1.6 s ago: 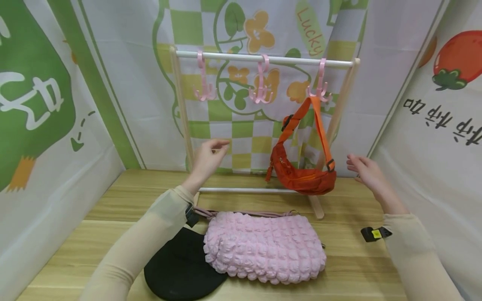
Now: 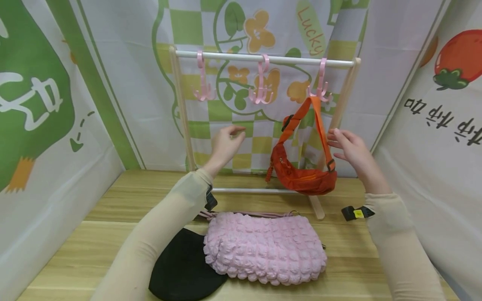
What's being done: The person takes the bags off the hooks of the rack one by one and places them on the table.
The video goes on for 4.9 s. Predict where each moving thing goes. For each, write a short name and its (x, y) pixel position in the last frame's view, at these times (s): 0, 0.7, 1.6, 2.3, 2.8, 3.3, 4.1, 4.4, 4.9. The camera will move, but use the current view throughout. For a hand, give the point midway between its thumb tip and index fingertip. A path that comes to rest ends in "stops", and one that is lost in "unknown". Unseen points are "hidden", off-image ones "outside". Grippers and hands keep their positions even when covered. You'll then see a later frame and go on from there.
left hand: (239, 131) (247, 125) (264, 119) (269, 113) (275, 111) (278, 111) (280, 111) stops

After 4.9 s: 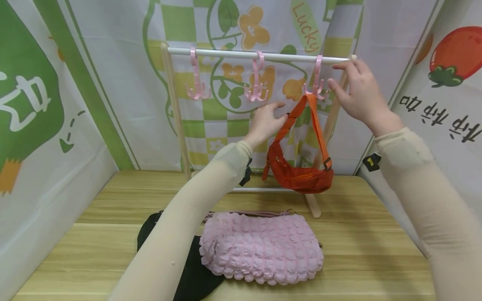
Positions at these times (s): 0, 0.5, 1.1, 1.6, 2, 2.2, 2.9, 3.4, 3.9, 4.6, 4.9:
left hand: (279, 111) (280, 112) (278, 113) (278, 115) (281, 117) (282, 117) (281, 122) (279, 126) (277, 126) (281, 130) (281, 129)
right hand: (323, 76) (317, 72) (312, 69) stops

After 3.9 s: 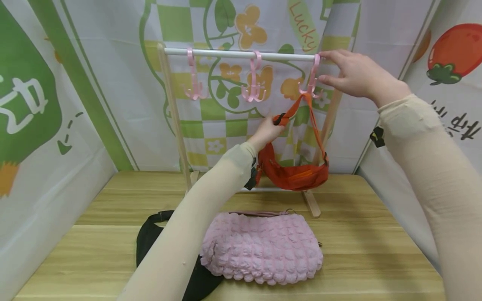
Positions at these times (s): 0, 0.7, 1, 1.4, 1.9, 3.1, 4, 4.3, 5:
orange waist bag: (294, 173) (294, 174) (295, 175) (295, 174) (293, 174) (290, 173) (286, 189) stops
left hand: (275, 126) (280, 130) (280, 128) (281, 127) (280, 125) (283, 111) (287, 114) stops

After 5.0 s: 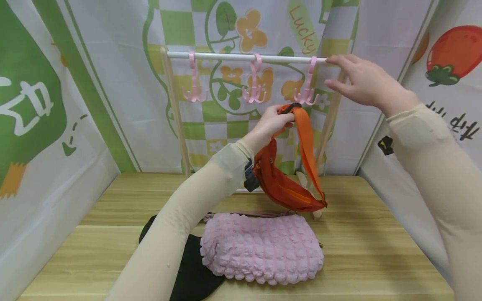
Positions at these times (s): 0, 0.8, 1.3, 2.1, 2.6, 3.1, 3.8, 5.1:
left hand: (288, 114) (285, 113) (285, 115) (282, 109) (282, 109) (282, 109) (279, 113) (274, 125)
right hand: (319, 72) (322, 95) (320, 112) (312, 133) (304, 141) (292, 154) (294, 155) (306, 149)

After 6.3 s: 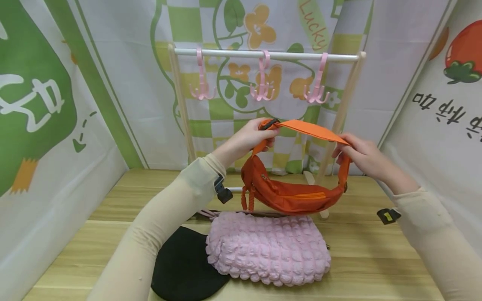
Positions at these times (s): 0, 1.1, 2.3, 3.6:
left hand: (273, 131) (260, 131) (259, 134) (253, 135)
right hand: (326, 145) (331, 144) (339, 141) (345, 147)

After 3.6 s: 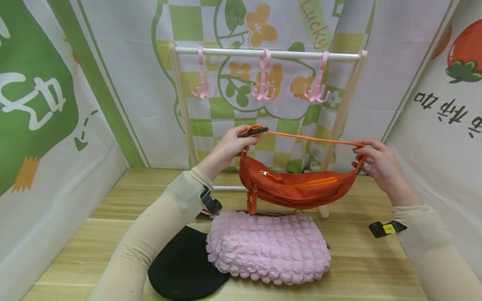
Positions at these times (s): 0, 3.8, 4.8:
orange waist bag: (297, 188) (344, 215) (354, 230)
left hand: (253, 134) (286, 166) (296, 182)

